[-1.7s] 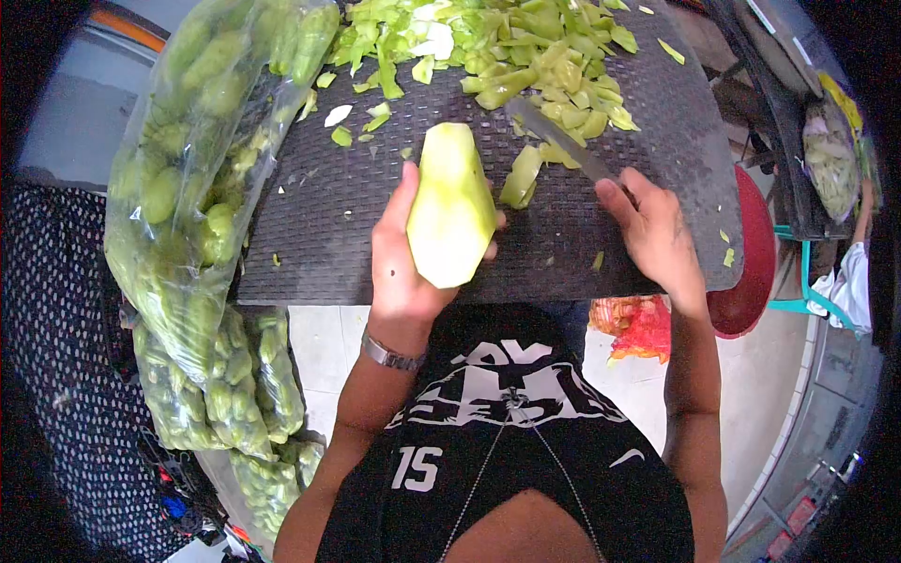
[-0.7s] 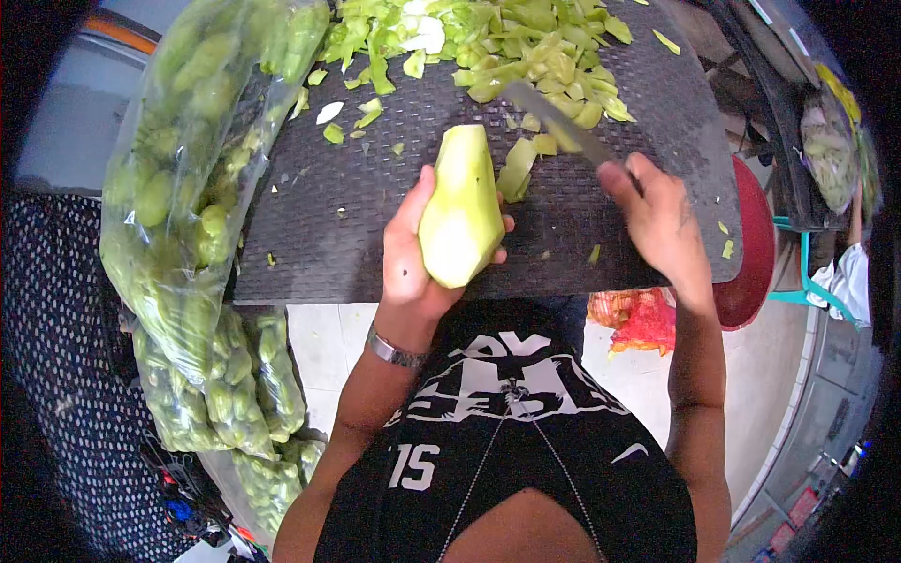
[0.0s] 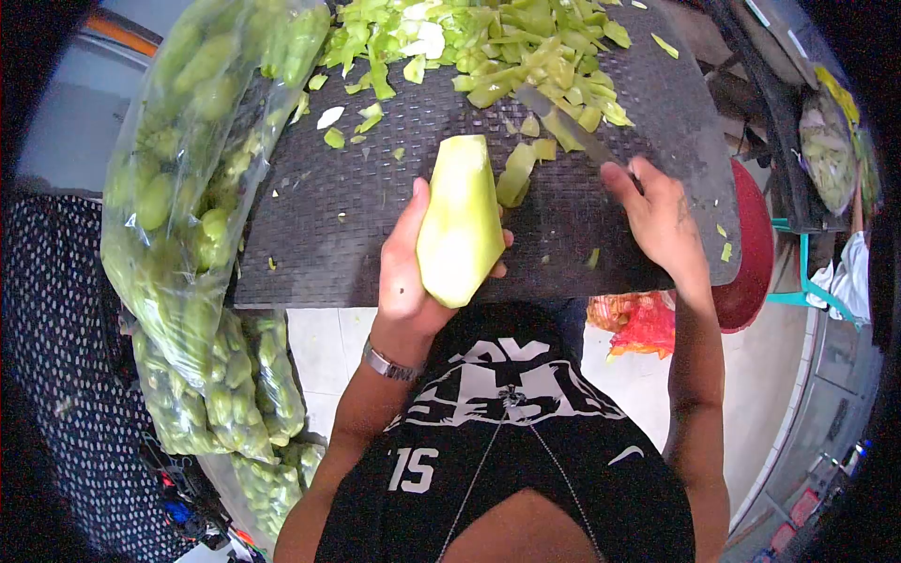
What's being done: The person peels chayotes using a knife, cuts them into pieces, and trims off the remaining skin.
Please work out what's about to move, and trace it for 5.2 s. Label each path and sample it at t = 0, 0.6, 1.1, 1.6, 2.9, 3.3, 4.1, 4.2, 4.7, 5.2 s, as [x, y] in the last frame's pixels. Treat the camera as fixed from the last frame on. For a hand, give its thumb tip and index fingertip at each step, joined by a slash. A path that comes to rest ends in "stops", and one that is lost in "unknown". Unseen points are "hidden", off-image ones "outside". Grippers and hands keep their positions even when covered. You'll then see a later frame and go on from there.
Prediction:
kitchen knife with black handle: [580, 138] [484, 250] [506, 192] [608, 102] [609, 110] [749, 143] [580, 161] [593, 159] [595, 168] [583, 189]
peeled chayote: [459, 222] [479, 208] [474, 223] [442, 213] [411, 202] [418, 195] [512, 231] [485, 216] [482, 205] [469, 214]
left hand: [412, 184]/[479, 178] [425, 174]/[482, 172] [435, 184]/[490, 186] [398, 180]/[457, 175] [369, 159]/[424, 156] [377, 151]/[428, 151] [544, 274]/[547, 148] [516, 251]/[513, 133] [509, 224]/[493, 128] [458, 187]/[486, 179]
right hand: [603, 170]/[633, 190] [508, 274]/[561, 231] [531, 218]/[573, 233] [637, 136]/[605, 189] [609, 159]/[612, 165] [644, 167]/[641, 163] [619, 208]/[642, 157] [628, 210]/[656, 157] [623, 214]/[657, 163] [600, 228]/[618, 196]

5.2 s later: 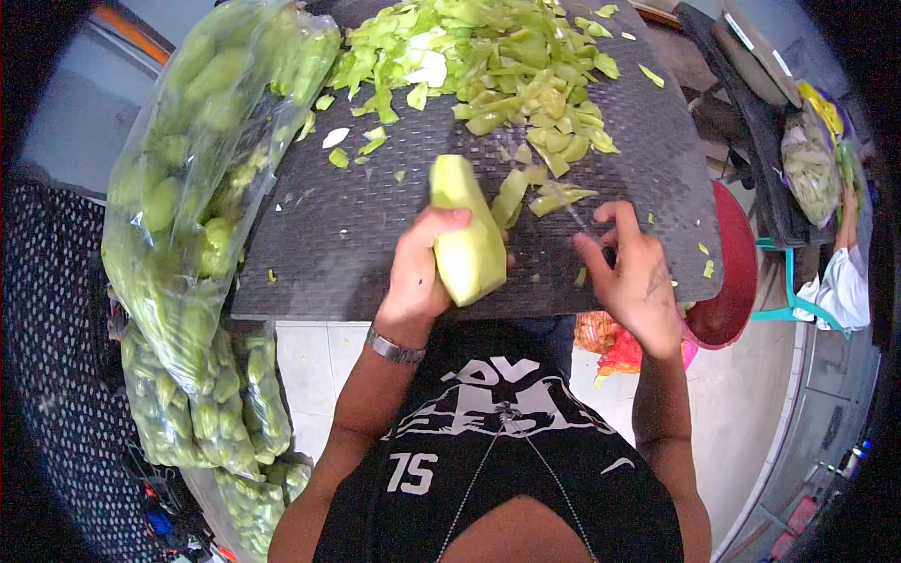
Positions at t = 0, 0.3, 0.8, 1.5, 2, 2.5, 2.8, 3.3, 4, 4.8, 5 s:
kitchen knife with black handle: [572, 211] [507, 226] [515, 194] [496, 231] [490, 228] [483, 214] [482, 213] [478, 210] [478, 212] [485, 217] [485, 219]
peeled chayote: [467, 232] [444, 216] [473, 223] [469, 221] [467, 221] [471, 219] [471, 218] [469, 216] [468, 216] [465, 226] [469, 230]
left hand: [459, 206]/[483, 200] [427, 184]/[442, 175] [458, 179]/[439, 159] [451, 195]/[425, 171] [449, 195]/[421, 171] [446, 195]/[425, 168] [444, 196]/[427, 168] [440, 196]/[422, 172] [444, 201]/[419, 174] [514, 154]/[522, 132] [512, 157]/[513, 143]
right hand: [587, 247]/[604, 217] [508, 279]/[522, 255] [510, 250]/[523, 231] [518, 298]/[524, 281] [512, 293]/[521, 285] [506, 291]/[519, 286] [505, 290]/[517, 284] [506, 293]/[514, 273] [525, 284]/[526, 255] [541, 284]/[529, 233] [528, 277]/[523, 236]

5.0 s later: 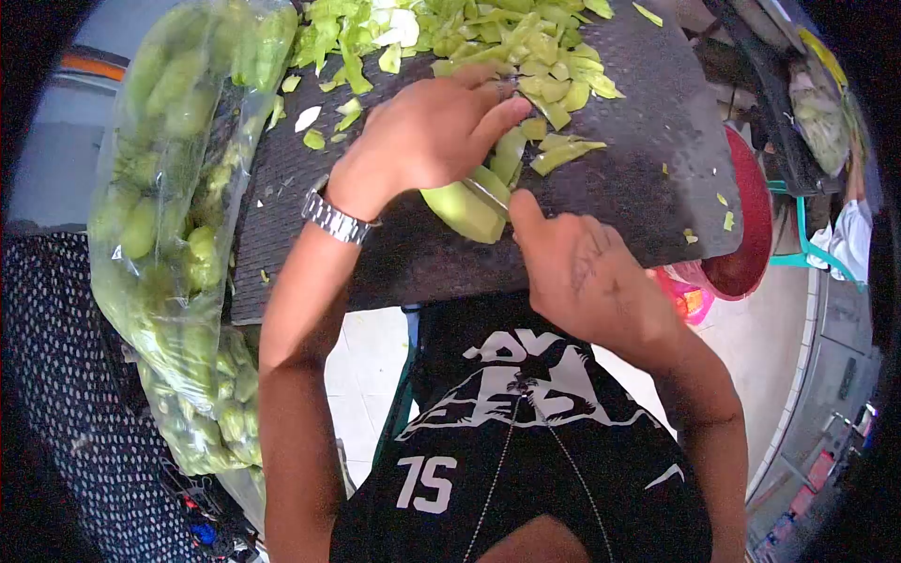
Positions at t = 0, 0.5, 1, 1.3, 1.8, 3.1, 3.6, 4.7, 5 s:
kitchen knife with black handle: [481, 189] [480, 208] [458, 188] [440, 171] [451, 160] [441, 168] [442, 160] [490, 185] [510, 169]
peeled chayote: [466, 200] [469, 211] [440, 177] [432, 164] [443, 164] [428, 168] [432, 160] [407, 161] [425, 147]
left hand: [505, 113]/[505, 97] [493, 130]/[475, 128] [445, 166]/[417, 119] [448, 182]/[401, 130] [470, 184]/[410, 137] [444, 60]/[449, 49] [462, 172]/[389, 121] [438, 149]/[405, 129] [456, 138]/[426, 117]
right hand: [538, 251]/[528, 204] [527, 252]/[521, 227] [512, 250]/[508, 227] [495, 232]/[493, 210] [502, 233]/[496, 191] [504, 205]/[501, 187] [508, 222]/[501, 184] [514, 223]/[534, 173] [536, 208]/[557, 146]

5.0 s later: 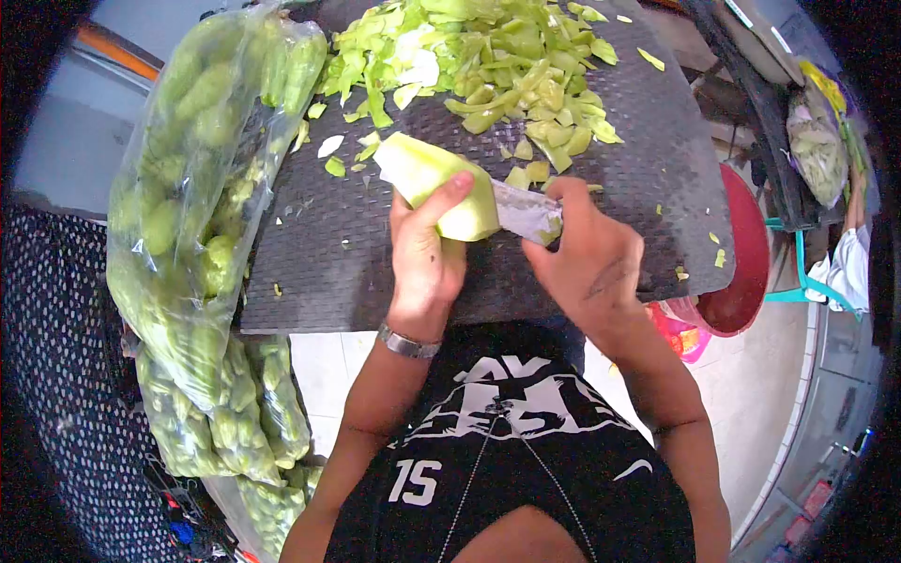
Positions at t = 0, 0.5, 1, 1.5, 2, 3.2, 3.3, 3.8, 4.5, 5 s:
kitchen knife with black handle: [512, 208] [521, 210] [524, 215] [523, 183] [502, 174] [454, 196] [453, 194] [508, 172] [592, 171] [547, 231]
peeled chayote: [438, 184] [445, 176] [452, 180] [456, 177] [432, 179] [397, 163] [383, 170] [399, 192] [448, 209] [431, 178]
peeled chayote half: hidden hidden hidden hidden hidden hidden [407, 137] [505, 124] stops
left hand: [466, 178]/[441, 157] [498, 196]/[455, 158] [491, 188]/[472, 163] [488, 174]/[479, 156] [437, 165]/[446, 156] [410, 144]/[402, 124] [381, 138]/[374, 113] [391, 186]/[367, 171] [391, 173]/[459, 153] [406, 152]/[444, 135]
right hand: [534, 244]/[555, 189] [549, 252]/[566, 206] [561, 245]/[576, 186] [590, 190]/[593, 125] [544, 205]/[574, 165] [501, 224]/[528, 214] [496, 228]/[525, 226] [531, 238]/[532, 247] [579, 229]/[571, 232] [554, 292]/[557, 274]

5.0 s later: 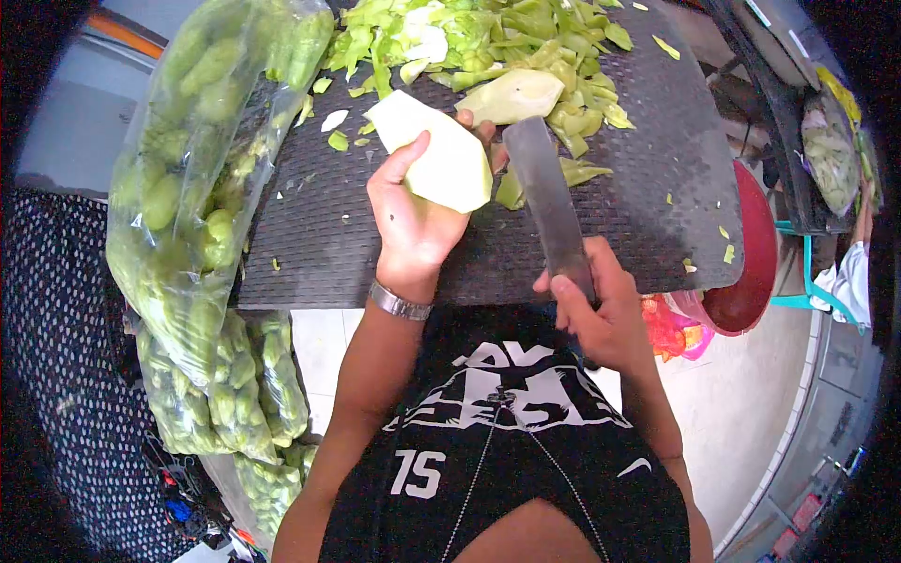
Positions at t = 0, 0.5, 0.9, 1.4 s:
kitchen knife with black handle: [553, 211] [472, 209] [452, 213] [446, 165]
peeled chayote: [434, 152] [468, 161] [456, 161] [468, 159]
left hand: [408, 124]/[448, 108] [442, 152]/[483, 140] [452, 184]/[453, 134] [432, 145]/[453, 134]
right hand: [558, 275]/[561, 256] [477, 256]/[537, 151] [463, 256]/[522, 139] [468, 211]/[513, 152]

